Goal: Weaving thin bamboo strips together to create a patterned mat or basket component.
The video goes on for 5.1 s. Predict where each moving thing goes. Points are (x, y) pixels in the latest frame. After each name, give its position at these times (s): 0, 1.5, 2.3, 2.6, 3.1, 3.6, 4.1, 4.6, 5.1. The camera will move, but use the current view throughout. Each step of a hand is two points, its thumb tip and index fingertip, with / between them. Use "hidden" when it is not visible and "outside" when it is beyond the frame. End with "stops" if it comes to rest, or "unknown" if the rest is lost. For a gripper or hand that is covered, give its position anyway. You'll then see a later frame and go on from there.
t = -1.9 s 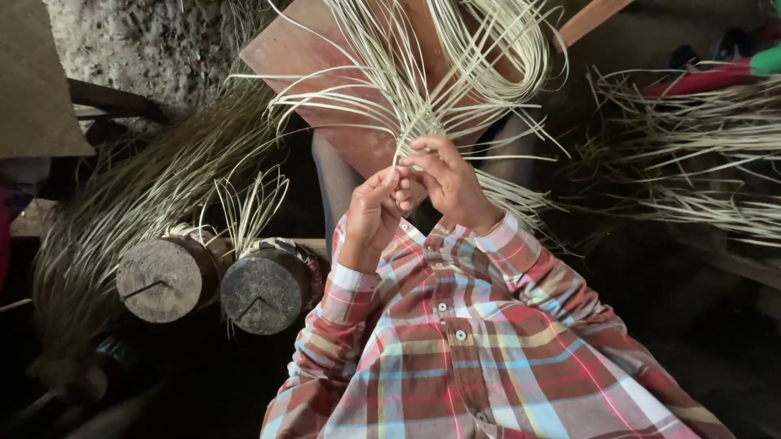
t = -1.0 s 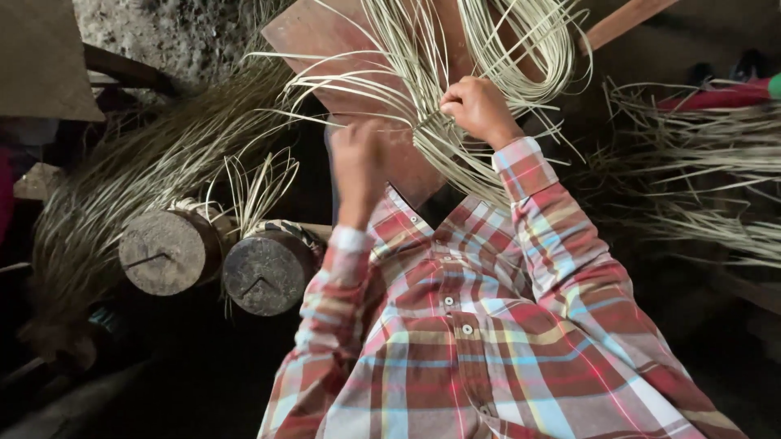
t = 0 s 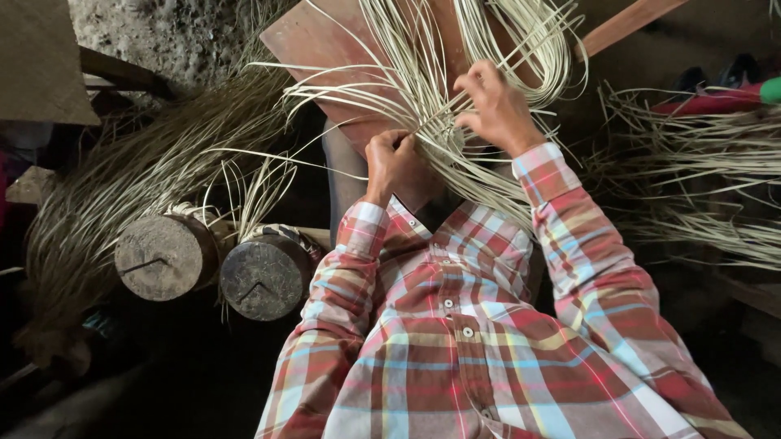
left hand: (409, 138)/(413, 134) (421, 146)/(422, 140) (420, 143)/(422, 136) (425, 139)/(428, 137) (425, 137)/(426, 132) stops
right hand: (455, 118)/(459, 86) (442, 150)/(437, 131) (419, 137)/(437, 131) (421, 132)/(433, 123) (422, 141)/(437, 129) (426, 129)/(432, 123) (431, 138)/(432, 136) (423, 132)/(431, 127) (427, 124)/(424, 119)

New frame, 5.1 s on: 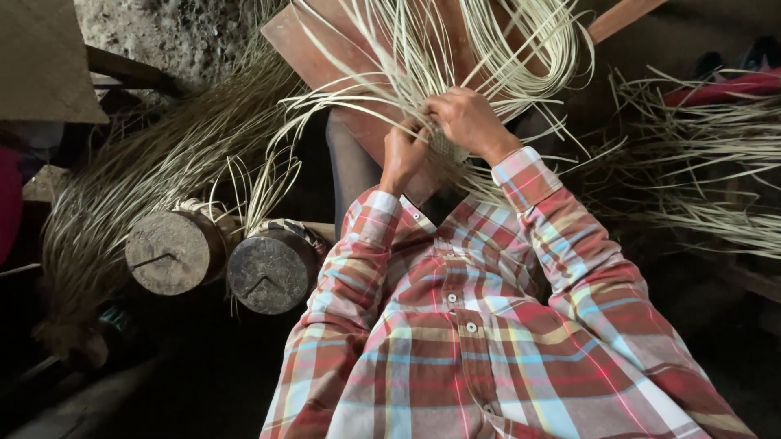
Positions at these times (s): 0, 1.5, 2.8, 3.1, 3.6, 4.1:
left hand: (428, 126)/(428, 123) (434, 125)/(433, 129) (442, 129)/(436, 131) (441, 113)/(430, 119) (457, 117)/(451, 111) outside
right hand: (429, 118)/(426, 112) (443, 118)/(439, 123) (446, 153)/(445, 125) (480, 149)/(486, 144) (519, 145)/(541, 124) (459, 183)/(474, 178)

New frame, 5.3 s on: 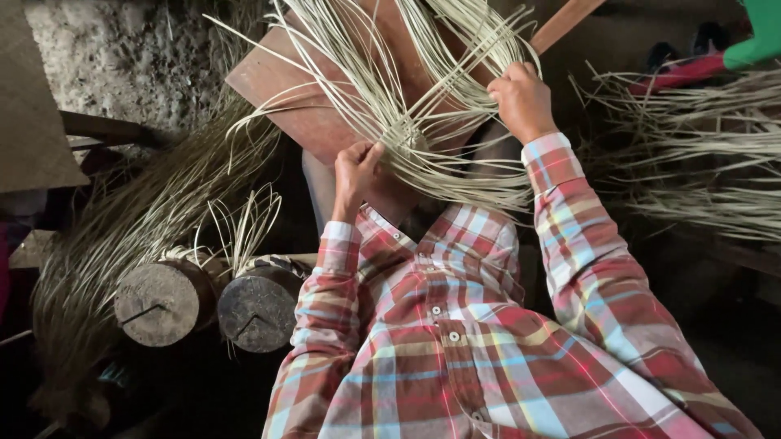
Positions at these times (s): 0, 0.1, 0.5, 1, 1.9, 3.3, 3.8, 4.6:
thin bamboo strip: hidden hidden hidden (495, 119) (530, 152) (452, 118) (458, 118) (460, 117)
left hand: (381, 144)/(382, 160) (381, 144)/(383, 157) (379, 148)/(384, 152) (418, 155)/(433, 132) (452, 214)/(462, 215) (417, 296)/(428, 285) (427, 325)/(428, 319) (406, 350)/(426, 354)
right hand: (494, 91)/(492, 92) (492, 92)/(491, 89) (494, 84)/(492, 91) (502, 127)/(505, 126) (543, 136)/(532, 146) (451, 88)/(451, 96) (458, 79)/(454, 86) (466, 73)/(461, 78)

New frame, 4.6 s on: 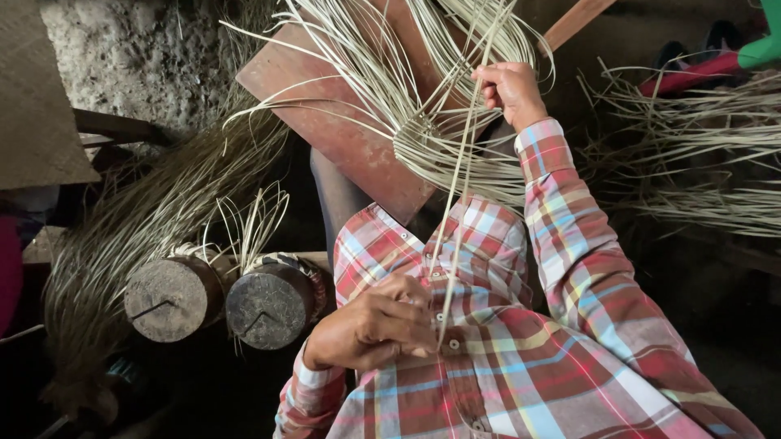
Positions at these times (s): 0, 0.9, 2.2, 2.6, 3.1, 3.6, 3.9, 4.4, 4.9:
thin bamboo strip: (471, 116) (434, 135) (432, 137) (423, 137) (410, 144) (363, 144) (375, 148) (393, 140) (392, 144)
left hand: (415, 348)/(435, 352) (348, 290)/(356, 285) (332, 296)/(340, 287) (391, 200)/(397, 185) (410, 157)/(415, 151) (277, 174)/(280, 163) (362, 159)/(362, 156) (393, 142)/(388, 155) (387, 150)/(390, 150)
right hand: (477, 71)/(471, 77) (497, 23)/(495, 31) (530, 1)/(531, 4) (481, 22)/(481, 29) (418, 150)/(417, 148) (421, 122)/(423, 125) (409, 121)/(417, 126) (409, 122)/(415, 127) (425, 113)/(425, 94)

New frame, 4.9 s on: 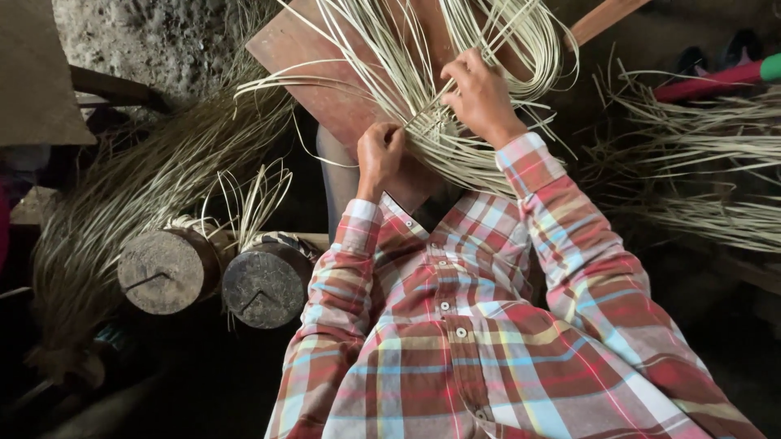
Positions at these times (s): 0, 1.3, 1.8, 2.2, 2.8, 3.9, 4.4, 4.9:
left hand: (400, 131)/(403, 131) (411, 139)/(412, 135) (415, 143)/(415, 136) (413, 140)/(413, 137) (412, 139)/(420, 136) (410, 135)/(412, 134) (424, 134)/(424, 138) (410, 134)/(415, 140)
right hand: (443, 95)/(445, 75) (417, 146)/(429, 124) (410, 145)/(432, 129) (412, 128)/(415, 124) (407, 122)/(415, 118) (427, 132)/(421, 134) (420, 123)/(420, 126) (426, 130)/(428, 132)

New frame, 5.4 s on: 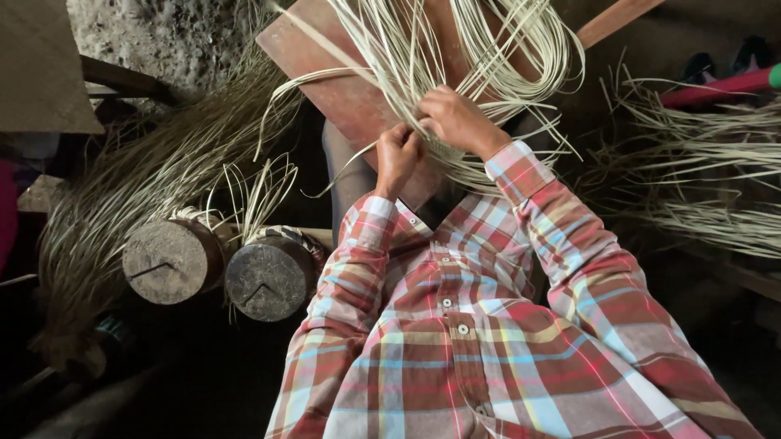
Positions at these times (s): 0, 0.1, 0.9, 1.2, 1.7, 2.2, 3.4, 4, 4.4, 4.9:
left hand: (419, 133)/(422, 137) (417, 128)/(420, 132) (422, 123)/(422, 127) (429, 122)/(427, 130) (430, 126)/(427, 131) (433, 127)/(427, 135) (439, 115)/(423, 129) (436, 112)/(421, 121) (412, 106)/(407, 113) (436, 120)/(409, 107)
right hand: (417, 128)/(425, 120) (421, 134)/(425, 127) (429, 129)/(434, 129) (435, 116)/(426, 110) (434, 115)/(424, 108) (446, 119)/(439, 117) (462, 166)/(484, 143) (452, 155)/(465, 161) (534, 203)/(547, 216) (531, 92)/(532, 88)

